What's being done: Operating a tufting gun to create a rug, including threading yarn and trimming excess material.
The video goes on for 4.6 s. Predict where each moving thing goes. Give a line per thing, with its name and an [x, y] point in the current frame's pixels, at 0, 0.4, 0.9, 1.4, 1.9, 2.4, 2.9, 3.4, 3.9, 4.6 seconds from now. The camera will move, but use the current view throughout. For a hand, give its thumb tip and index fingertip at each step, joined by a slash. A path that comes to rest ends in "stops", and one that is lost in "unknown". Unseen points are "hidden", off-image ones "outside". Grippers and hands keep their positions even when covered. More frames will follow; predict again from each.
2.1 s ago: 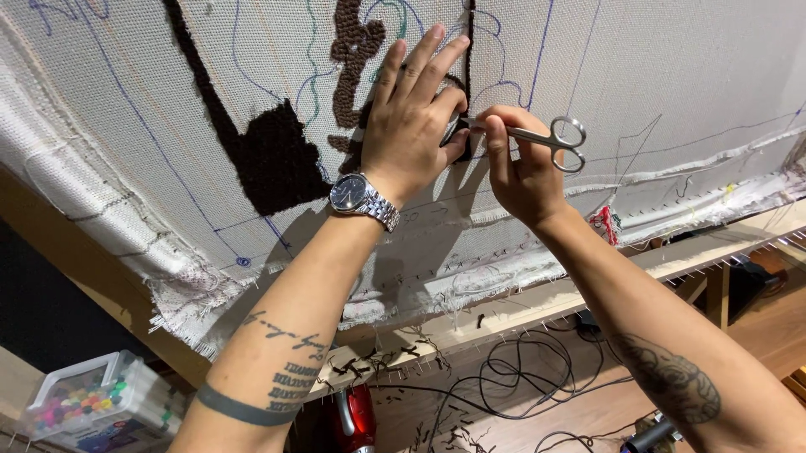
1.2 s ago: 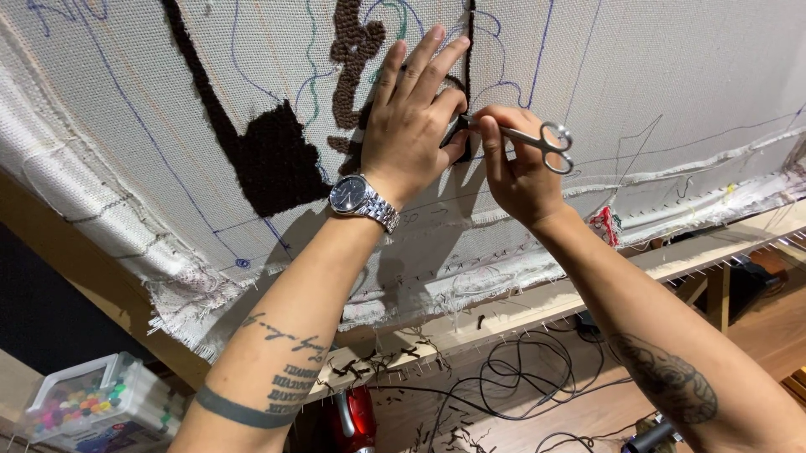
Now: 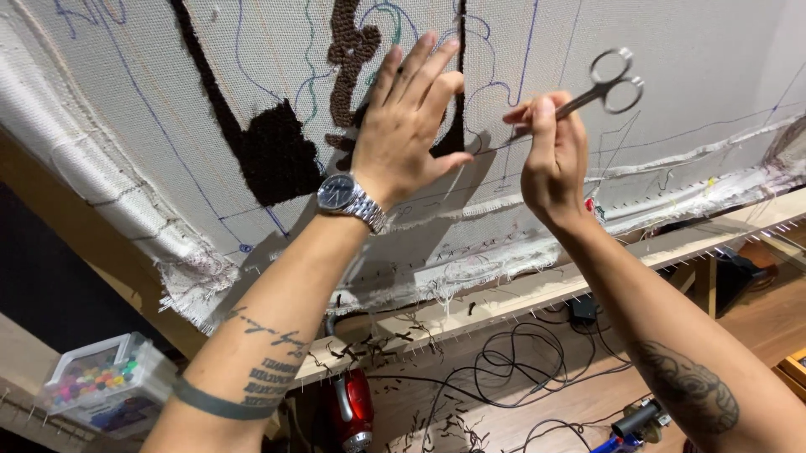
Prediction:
small metal scissors: [582, 99] [513, 231] [517, 306] [516, 298] stops
silver and blue tufting gun: [636, 428] [636, 428] [636, 428] [636, 428] [636, 428] [636, 428] [636, 428] [636, 428] [648, 412] [652, 412]
left hand: [476, 160]/[462, 86] [432, 249]/[432, 196] [428, 292]/[434, 244] [437, 322]/[425, 321] [424, 302]/[426, 299] [510, 343]/[505, 339] [669, 435]/[657, 427] outside/[685, 411] [720, 449]/[687, 440] [724, 440]/[695, 440]
right hand: [547, 102]/[519, 117] [513, 252]/[520, 244] [539, 318]/[544, 306] [489, 323]/[484, 314] [484, 375]/[479, 363] [602, 332]/[594, 327] [795, 401]/[798, 398] outside outside outside

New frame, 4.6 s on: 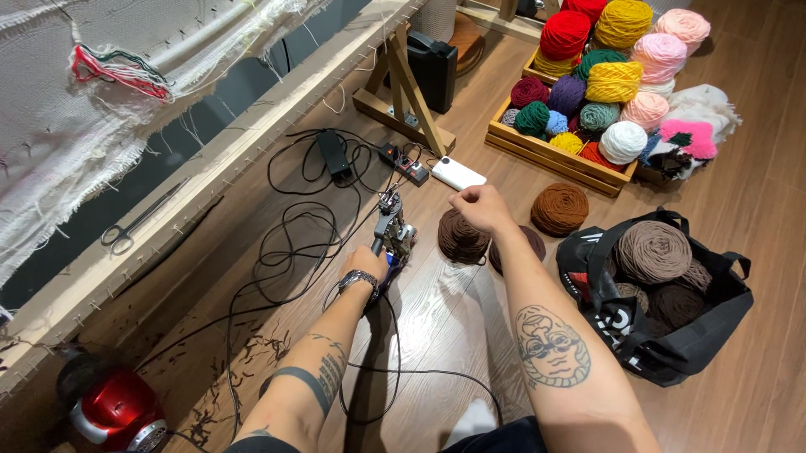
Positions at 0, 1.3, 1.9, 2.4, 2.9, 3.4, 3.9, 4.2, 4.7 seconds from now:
silver and blue tufting gun: [394, 232] [394, 227] [395, 225] [389, 234] [351, 234] [30, 441] hidden hidden hidden
left hand: [383, 251]/[372, 262] [382, 250]/[374, 261] [383, 249]/[374, 261] [380, 256]/[372, 268] [334, 264]/[326, 279] [222, 283]/[210, 333] [170, 253]/[182, 281] [115, 280]/[130, 314] outside
right hand: [450, 198]/[452, 199] [446, 198]/[449, 200] [447, 197]/[448, 200] [442, 197]/[445, 199] [452, 217]/[453, 218] [372, 248]/[358, 206] [306, 201]/[325, 177] [156, 316]/[207, 280] outside/[23, 372]

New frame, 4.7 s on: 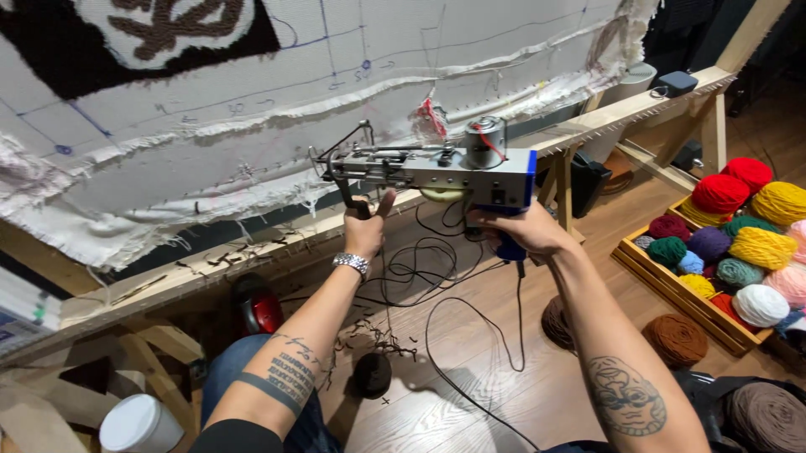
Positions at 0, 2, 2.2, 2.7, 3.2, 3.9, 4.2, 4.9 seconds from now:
silver and blue tufting gun: [447, 172] [370, 162] [370, 166] [375, 153] [392, 149] [359, 80] [348, 85] [346, 81]
left hand: [395, 197]/[375, 218] [281, 178]/[304, 182] [281, 184]/[306, 188] [282, 176]/[311, 178] [302, 174]/[324, 172] [280, 106]/[299, 116] [272, 106]/[289, 122] [269, 105]/[288, 111]
right hand: [480, 210]/[490, 213] [598, 134]/[588, 134] [526, 144]/[517, 143] [453, 219]/[428, 202] [418, 210]/[422, 203] [353, 166]/[353, 150] [348, 165]/[354, 149] [339, 162]/[346, 147]

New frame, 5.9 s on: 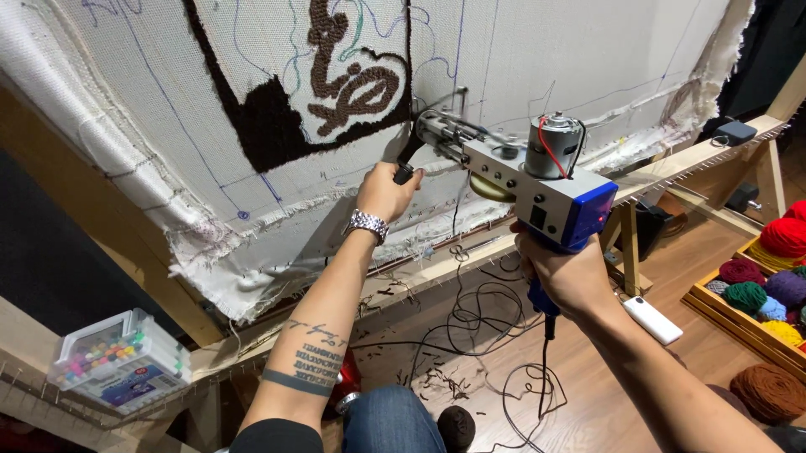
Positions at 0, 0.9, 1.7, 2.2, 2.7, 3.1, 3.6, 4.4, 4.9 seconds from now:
silver and blue tufting gun: [516, 174] [509, 163] [510, 150] [523, 160] [594, 175] [619, 154] [583, 153] [564, 189] [557, 188]
left hand: [417, 175]/[414, 191] [406, 160]/[402, 174] [406, 143]/[395, 160] [420, 151]/[412, 168] [499, 186]/[507, 183] [504, 169]/[507, 167] [489, 192]/[488, 194] [494, 217]/[494, 205] [490, 211]/[486, 199]
right hand: [516, 235]/[516, 238] [503, 227]/[512, 235] [500, 213]/[507, 220] [521, 227]/[521, 210] [604, 249]/[594, 226] [620, 242]/[605, 208] [598, 229]/[586, 215] [579, 254]/[570, 240] [571, 254]/[572, 251]

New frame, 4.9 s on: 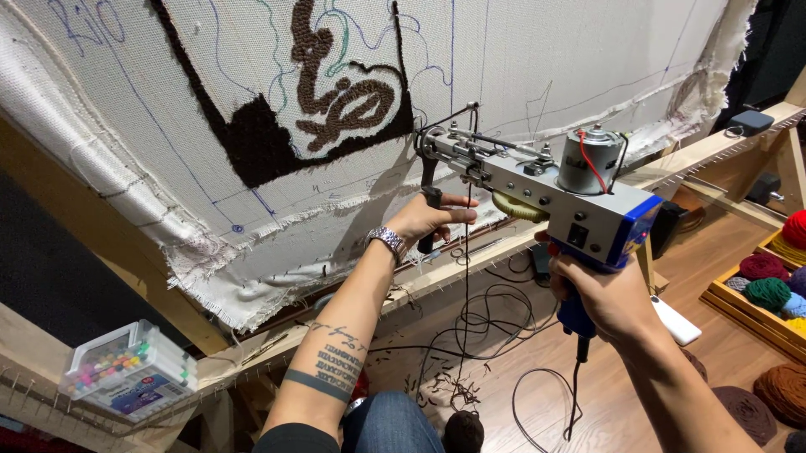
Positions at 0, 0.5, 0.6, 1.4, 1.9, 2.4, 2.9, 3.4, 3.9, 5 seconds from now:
silver and blue tufting gun: [539, 193] [511, 181] [507, 182] [506, 171] [506, 160] [507, 150] [506, 138] [507, 122] [507, 111] [579, 123]
left hand: [475, 217]/[474, 204] [447, 194]/[439, 191] [447, 192]/[438, 191] [446, 180]/[431, 179] [442, 172]/[428, 171] [441, 162]/[427, 163] [438, 146]/[424, 148] [438, 136]/[423, 138] [429, 119]/[420, 126] [479, 148]/[486, 150]
right hand: [551, 260]/[553, 257] [519, 249]/[519, 265] [514, 254]/[516, 275] [512, 239]/[513, 254] [504, 225]/[507, 246] [500, 224]/[503, 234] [498, 214]/[502, 224] [494, 199]/[500, 207] [499, 179]/[495, 178] [584, 211]/[566, 186]

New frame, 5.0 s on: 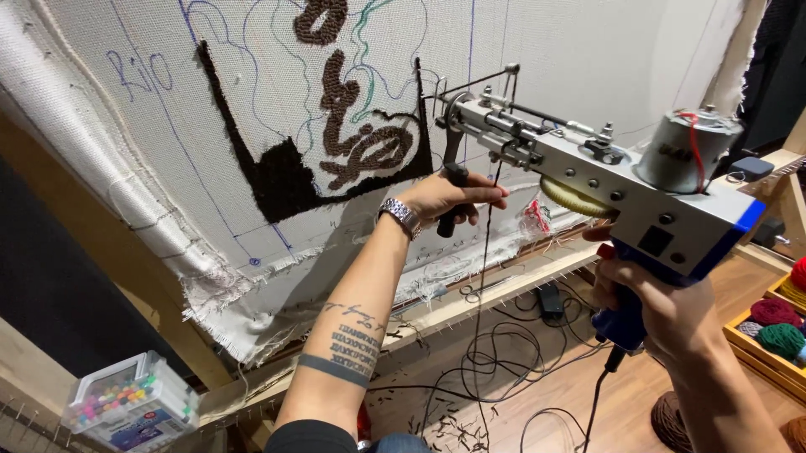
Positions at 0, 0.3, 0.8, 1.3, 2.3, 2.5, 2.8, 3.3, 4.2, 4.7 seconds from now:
silver and blue tufting gun: [598, 179] [628, 179] [590, 233] [576, 236] [532, 223] [532, 218] [536, 211] [537, 198] [541, 173] [544, 160]
left hand: [499, 196]/[504, 197] [512, 192]/[516, 191] [505, 245]/[512, 244] [500, 255]/[509, 249] [471, 222]/[464, 221] [475, 216]/[465, 216] [467, 215]/[457, 215] [474, 201]/[463, 203] [476, 184]/[463, 187] [475, 174]/[462, 177]
right hand: [607, 264]/[587, 237] [626, 273]/[600, 245] [612, 306]/[613, 309] [602, 305]/[601, 296] [541, 288]/[541, 305] [540, 283]/[539, 298] [541, 276]/[539, 287] [539, 270]/[542, 279] [548, 255]/[550, 257] [547, 242]/[552, 247]

